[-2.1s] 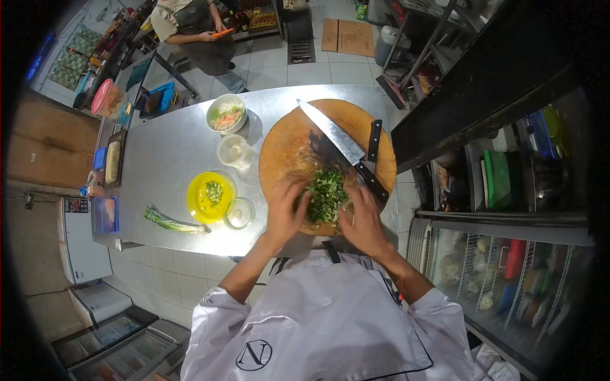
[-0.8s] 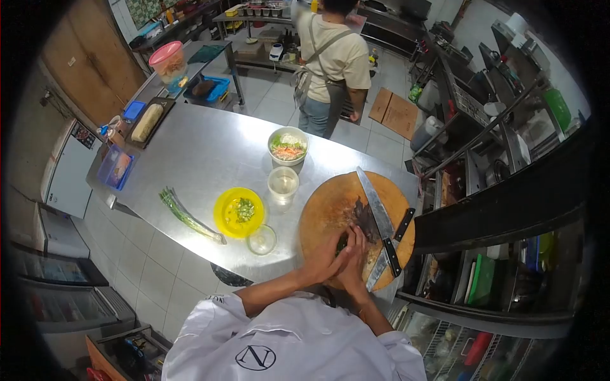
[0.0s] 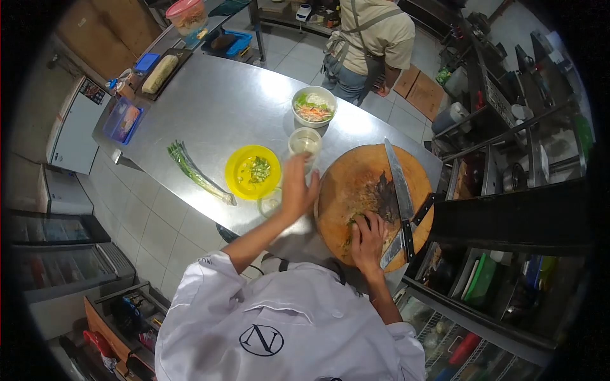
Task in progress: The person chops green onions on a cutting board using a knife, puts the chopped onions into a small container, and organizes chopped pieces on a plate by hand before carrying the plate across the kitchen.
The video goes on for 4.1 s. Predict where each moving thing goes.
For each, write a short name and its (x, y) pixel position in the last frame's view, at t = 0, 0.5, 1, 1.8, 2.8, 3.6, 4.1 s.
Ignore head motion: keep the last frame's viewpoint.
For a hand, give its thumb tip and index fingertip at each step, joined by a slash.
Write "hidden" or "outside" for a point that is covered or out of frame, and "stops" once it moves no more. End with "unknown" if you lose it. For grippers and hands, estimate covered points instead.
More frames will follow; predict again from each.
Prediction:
small clear plastic container: (305, 144) (304, 146) (351, 207) (366, 223) (356, 217) (294, 196) (320, 202)
pile of chopped green onions: (358, 227) (367, 228) (374, 235) (372, 228) (357, 221) (296, 200) (318, 206)
left hand: (319, 171)/(313, 154) (306, 160)/(304, 150) (343, 227)/(348, 219) (355, 245)/(361, 234) (348, 238)/(351, 227) (293, 218)/(288, 210) (316, 225)/(313, 212)
right hand: (353, 226)/(356, 217) (360, 222)/(364, 221) (399, 208)/(391, 213) (391, 205)/(383, 212) (386, 204)/(385, 200) (345, 232)/(348, 225) (357, 212)/(359, 202)

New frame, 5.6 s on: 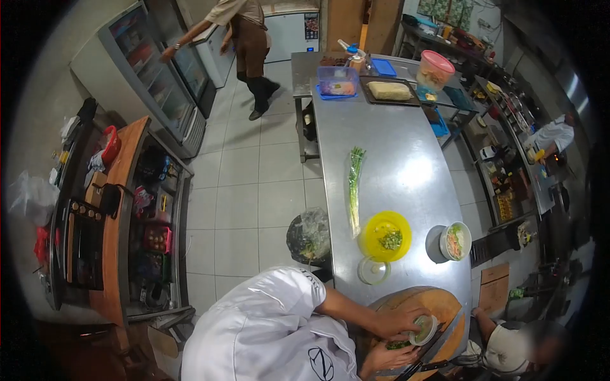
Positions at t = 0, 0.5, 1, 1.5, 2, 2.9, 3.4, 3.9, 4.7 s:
small clear plastic container: (423, 330) (426, 326) (422, 327) (423, 335) (424, 337) (420, 338) (424, 328) (427, 318) (434, 317)
pile of chopped green onions: (421, 330) (424, 326) (421, 327) (421, 336) (422, 337) hidden hidden (428, 320) (434, 320)
left hand: (405, 338)/(414, 330) (409, 337)/(417, 329) (405, 334)/(414, 327) (404, 342)/(411, 336) (402, 351)/(410, 346) (400, 348)/(411, 343) (400, 345)/(409, 342) (416, 328)/(425, 322) (412, 322)/(428, 313)
right hand: (396, 334)/(419, 341) (403, 339)/(413, 338) (409, 339)/(407, 344) (454, 358)/(442, 358) (450, 331)/(435, 337) (439, 338)/(440, 332) (441, 337)/(439, 331) (427, 373)/(428, 372) (375, 380)/(371, 379)

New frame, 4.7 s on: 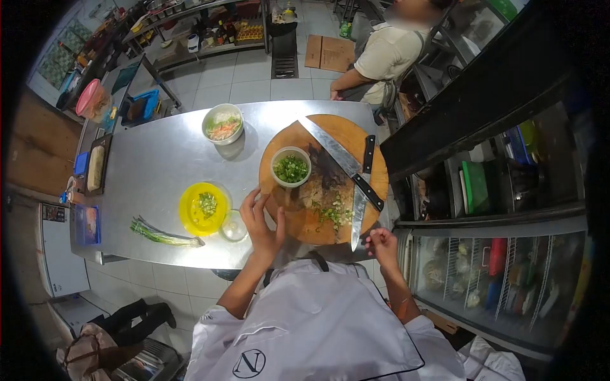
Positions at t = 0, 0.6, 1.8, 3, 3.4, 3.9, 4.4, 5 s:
left hand: (280, 207)/(267, 191) (286, 218)/(278, 204) (274, 236)/(262, 224) (312, 220)/(306, 215) (320, 223)/(317, 211) (322, 221)/(322, 207) (316, 194)/(316, 187) (278, 182)/(274, 174)
right hand: (368, 229)/(367, 233) (371, 228)/(373, 224) (297, 225)/(310, 205) (340, 219)/(337, 205) (327, 224)/(324, 192) (327, 212)/(324, 204) (321, 188)/(317, 179) (295, 162)/(289, 158)

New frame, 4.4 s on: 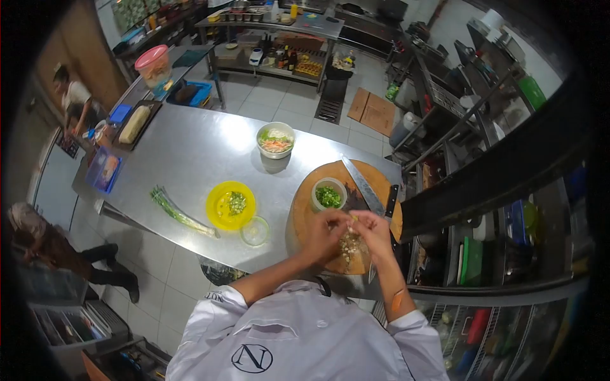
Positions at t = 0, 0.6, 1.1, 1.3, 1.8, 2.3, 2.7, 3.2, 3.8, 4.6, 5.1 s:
left hand: (347, 222)/(348, 216) (322, 201)/(321, 193) (294, 273)/(300, 264) (299, 276)/(304, 268) (302, 275)/(303, 270) (327, 246)/(328, 241) (305, 242)/(307, 244) (302, 257)/(314, 265) (299, 255)/(307, 264) (304, 264)/(298, 269) (354, 193)/(340, 203)
right hand: (351, 219)/(350, 210) (338, 191)/(335, 185) (358, 252)/(359, 234) (353, 253)/(359, 229) (353, 257)/(360, 237) (349, 256)/(349, 241) (348, 254)/(344, 236) (316, 264)/(311, 254) (313, 266)/(309, 259) (335, 277)/(334, 272) (352, 298)/(352, 288)

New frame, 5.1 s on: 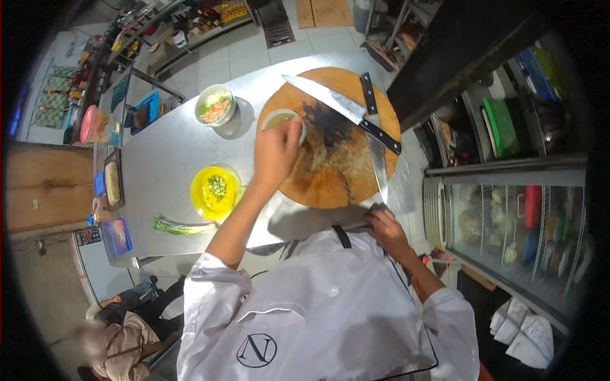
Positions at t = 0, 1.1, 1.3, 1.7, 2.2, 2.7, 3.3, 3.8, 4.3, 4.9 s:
yellow plastic plate: (215, 192) (214, 191) (217, 186) (213, 188) (263, 187) (287, 204) (288, 206) (291, 205) (275, 206) (296, 212)
left hand: (298, 118)/(292, 137) (219, 209)/(221, 214) (219, 208)/(224, 214) (208, 207)/(210, 205) (237, 222)/(239, 210) (244, 210)/(254, 193) (249, 209)/(262, 193) (253, 208)/(265, 195) (235, 212)/(247, 200) (266, 211)/(276, 197)
right hand: (375, 227)/(368, 216) (285, 132)/(274, 124) (289, 151)/(279, 143) (310, 173)/(305, 164) (292, 191)/(286, 169) (322, 198)/(318, 165) (309, 225)/(301, 216) (317, 203)/(313, 197) (349, 164)/(344, 158) (294, 213)/(287, 208)

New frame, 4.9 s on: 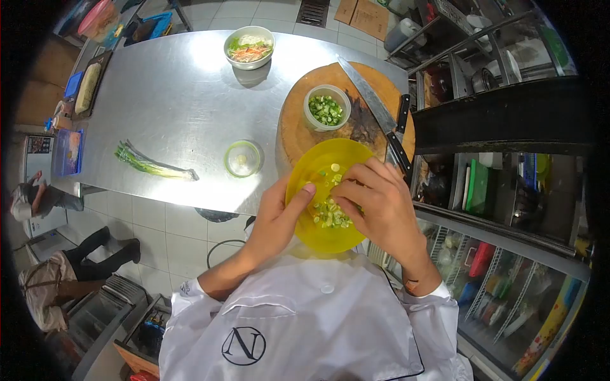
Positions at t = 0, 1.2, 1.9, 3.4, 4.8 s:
yellow plastic plate: (334, 195) (330, 181) (334, 187) (321, 181) (324, 194)
left hand: (312, 184)/(319, 172) (305, 174)/(312, 164) (310, 179)/(316, 168) (289, 170)/(299, 162) (298, 179)/(308, 170)
right hand: (345, 197)/(343, 189) (376, 183)/(376, 171) (337, 212)/(337, 199) (393, 163)/(393, 162) (357, 182)/(350, 173)

